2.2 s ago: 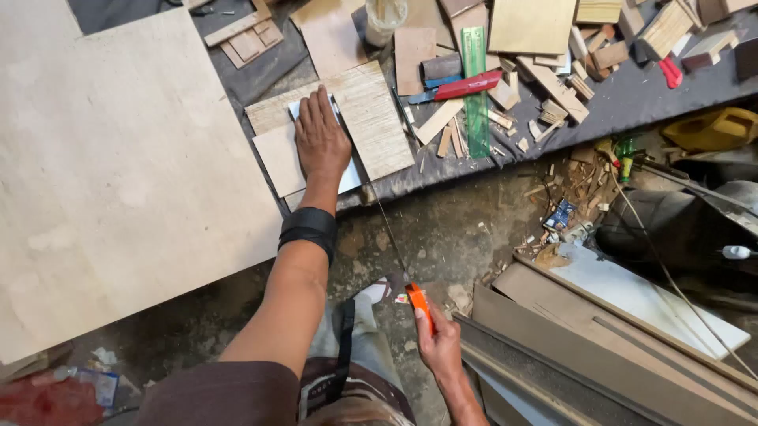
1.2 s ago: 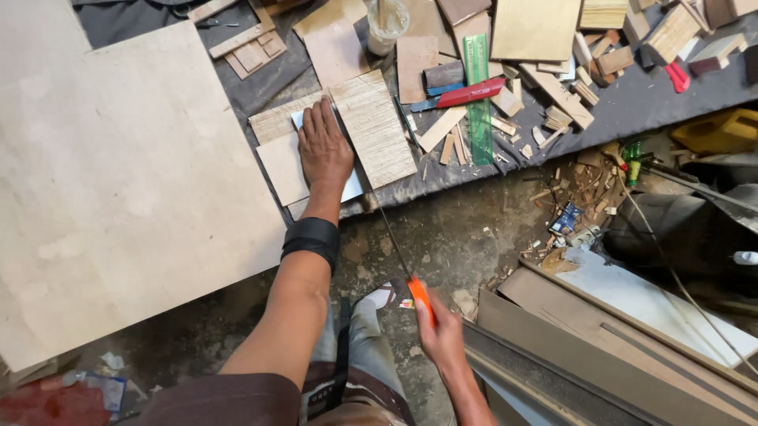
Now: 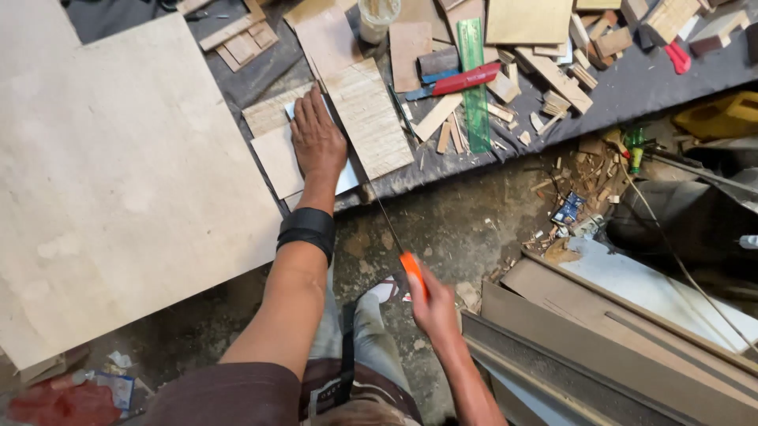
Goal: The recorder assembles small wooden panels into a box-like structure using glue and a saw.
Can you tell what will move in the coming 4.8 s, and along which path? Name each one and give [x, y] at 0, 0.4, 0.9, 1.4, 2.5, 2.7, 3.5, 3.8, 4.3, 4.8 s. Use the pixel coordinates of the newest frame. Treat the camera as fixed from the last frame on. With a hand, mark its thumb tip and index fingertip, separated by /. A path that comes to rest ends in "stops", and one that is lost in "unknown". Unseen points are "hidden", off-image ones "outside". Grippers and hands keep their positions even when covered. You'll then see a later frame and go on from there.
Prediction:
hand saw with orange handle: [372, 189] [412, 270] [407, 259] [380, 208] [383, 228] [361, 180] [399, 243] [432, 281] [367, 179] [369, 183]
white rectangular panel: [341, 168] [341, 144] [344, 143] [341, 163] [336, 169] [337, 177] [331, 141] [335, 132] [337, 163] [337, 163]
right hand: [412, 275]/[415, 257] [457, 366]/[462, 348] [453, 362]/[457, 343] [420, 302]/[423, 286] [421, 314]/[426, 298] [395, 257]/[398, 243] [438, 336]/[443, 316] [474, 385]/[472, 364] [410, 257]/[411, 242] [414, 266]/[415, 251]

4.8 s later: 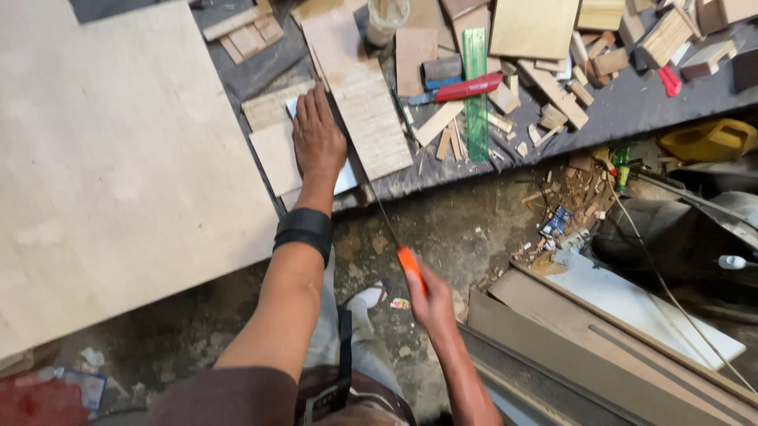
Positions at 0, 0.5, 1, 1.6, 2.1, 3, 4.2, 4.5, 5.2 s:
hand saw with orange handle: [372, 189] [390, 234] [395, 250] [361, 188] [356, 180] [410, 289] [572, 66] [553, 64] [547, 59]
red utility knife: [461, 89] [461, 89] [461, 89] [461, 89] [461, 89] [461, 89] [461, 89] [461, 89] [445, 119]
white rectangular panel: [340, 168] [340, 165] [335, 153] [333, 176] [334, 181] [341, 154] [285, 155] [285, 155] [291, 150]
small plywood panel: [280, 156] [278, 158] [274, 158] [273, 163] [272, 165] [282, 167] [332, 157] stops
left hand: [327, 125]/[317, 85] [327, 123]/[313, 86] [326, 128]/[313, 85] [324, 132]/[313, 94] [321, 132]/[311, 95] [330, 136]/[319, 97] [367, 181]/[344, 119] [368, 187]/[344, 119] [348, 187]/[318, 143]
right hand: [412, 273]/[413, 258] [430, 324]/[433, 305] [434, 342]/[436, 326] [396, 269]/[400, 254] [393, 265]/[397, 249] [452, 393]/[457, 373] [553, 136]/[575, 119] [516, 137]/[541, 113] [459, 142]/[458, 112]

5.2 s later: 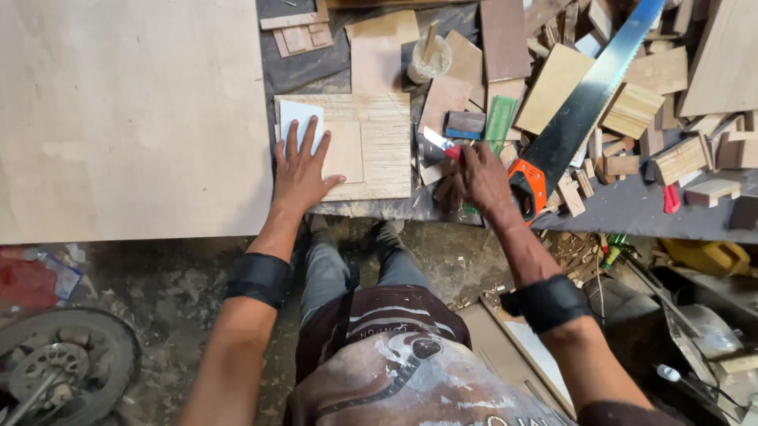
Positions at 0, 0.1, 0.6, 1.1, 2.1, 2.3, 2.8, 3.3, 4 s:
red utility knife: [448, 149] [434, 159] [360, 146] [363, 145] [376, 180] [374, 141] [364, 125] [372, 164] [408, 237]
white rectangular panel: [300, 133] [295, 131] [281, 127] [278, 127] [282, 107] [275, 106] [263, 105] [262, 111] [225, 139]
small plywood panel: [335, 151] [334, 153] [324, 152] [326, 153] [339, 129] [338, 129] [332, 129] [337, 131] [340, 137]
left hand: [343, 181]/[327, 133] [340, 181]/[331, 132] [337, 181]/[329, 121] [337, 177]/[336, 123] [348, 160]/[341, 102] [347, 162]/[340, 102] [339, 162]/[337, 104] [346, 161]/[340, 102] [356, 175]/[361, 107]
right hand: [455, 173]/[463, 145] [435, 173]/[436, 158] [356, 157]/[357, 153] [361, 152]/[364, 159] [375, 190]/[378, 192] [372, 151]/[374, 153] [361, 133]/[361, 138] [368, 171]/[371, 181] [406, 249]/[412, 247]

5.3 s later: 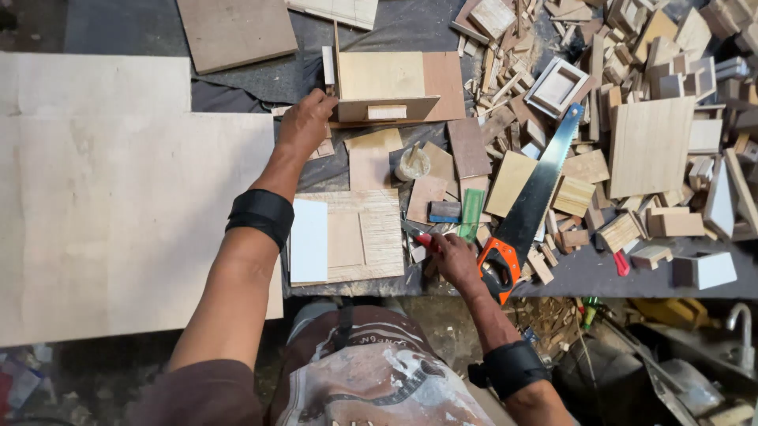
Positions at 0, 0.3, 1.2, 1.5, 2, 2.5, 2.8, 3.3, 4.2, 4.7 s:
red utility knife: [422, 238] [426, 241] [425, 238] [424, 239] [422, 239] [421, 236] [419, 233] [424, 253] stops
white rectangular panel: [309, 240] [309, 240] [309, 240] [309, 240] [309, 240] [306, 237] [303, 231] [299, 237] [235, 253] [242, 258]
small plywood panel: [340, 239] [340, 239] [340, 239] [340, 239] [340, 239] [340, 239] [340, 239] [330, 244] [305, 246] [311, 252]
thin plywood offcut strip: hidden hidden hidden hidden hidden hidden hidden [352, 242] [369, 240] [375, 248]
left hand: [324, 114]/[335, 102] [331, 108]/[344, 101] [340, 106]/[340, 108] [336, 115]/[337, 96] [334, 115]/[326, 99] [319, 238]/[300, 217] [322, 260]/[287, 235] [330, 274]/[323, 244] [288, 276]/[271, 240] [287, 247]/[288, 233]
right hand: [435, 255]/[433, 237] [432, 254]/[433, 233] [434, 245]/[437, 226] [437, 246]/[441, 227] [438, 247]/[442, 229] [425, 250]/[428, 231] [425, 251]/[425, 227] [365, 257]/[369, 251] [380, 257]/[384, 244] [364, 271]/[371, 244]

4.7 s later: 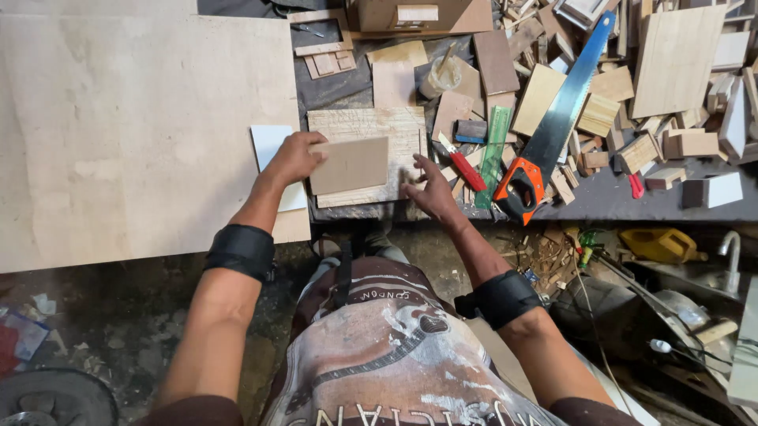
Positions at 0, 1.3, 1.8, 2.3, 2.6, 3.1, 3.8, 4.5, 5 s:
small plywood panel: [349, 166] [370, 153] [377, 155] [376, 151] [375, 152] [372, 154] [356, 153] [374, 149] [375, 160]
blue and grey sanding block: [470, 131] [475, 134] [424, 138] [390, 147] [389, 135] [384, 143] [370, 138] [397, 135] [398, 149]
left hand: [325, 158]/[324, 145] [363, 148]/[356, 140] [368, 160]/[366, 143] [364, 160]/[364, 149] [359, 159]/[362, 148] [353, 165]/[362, 145] [347, 170]/[346, 146] [362, 157]/[368, 150] [359, 170]/[365, 163]
right hand: [406, 186]/[413, 157] [484, 130]/[484, 115] [425, 147]/[418, 142] [393, 162]/[393, 143] [394, 159]/[387, 142] [392, 156]/[385, 137] [387, 155]/[373, 120] [405, 156]/[397, 128] [405, 172]/[395, 139]

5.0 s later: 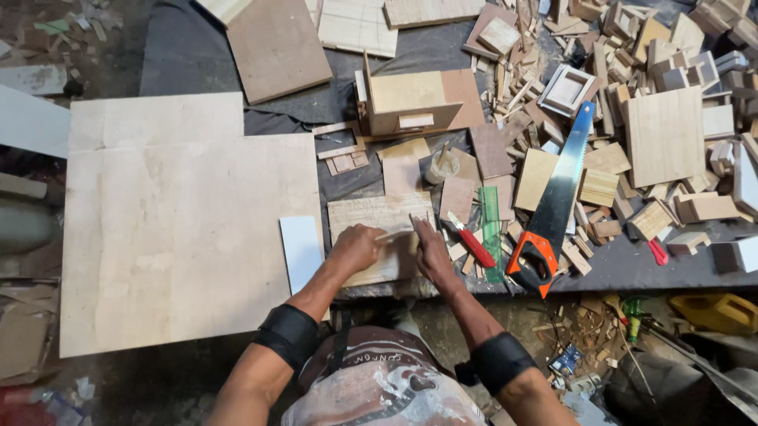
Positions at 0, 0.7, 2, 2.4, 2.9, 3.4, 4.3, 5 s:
small plywood panel: [393, 235] [387, 230] [375, 233] [375, 235] [377, 238] stops
blue and grey sanding block: [415, 224] [405, 216] [394, 238] [388, 245] [398, 235] [392, 248] [393, 243] [407, 237]
right hand: [422, 243]/[410, 216] [410, 238]/[403, 211] [416, 258]/[401, 234] [412, 267]/[390, 239] [417, 260]/[401, 230] [413, 265]/[392, 241] [415, 269]/[390, 242] [419, 257]/[403, 228]

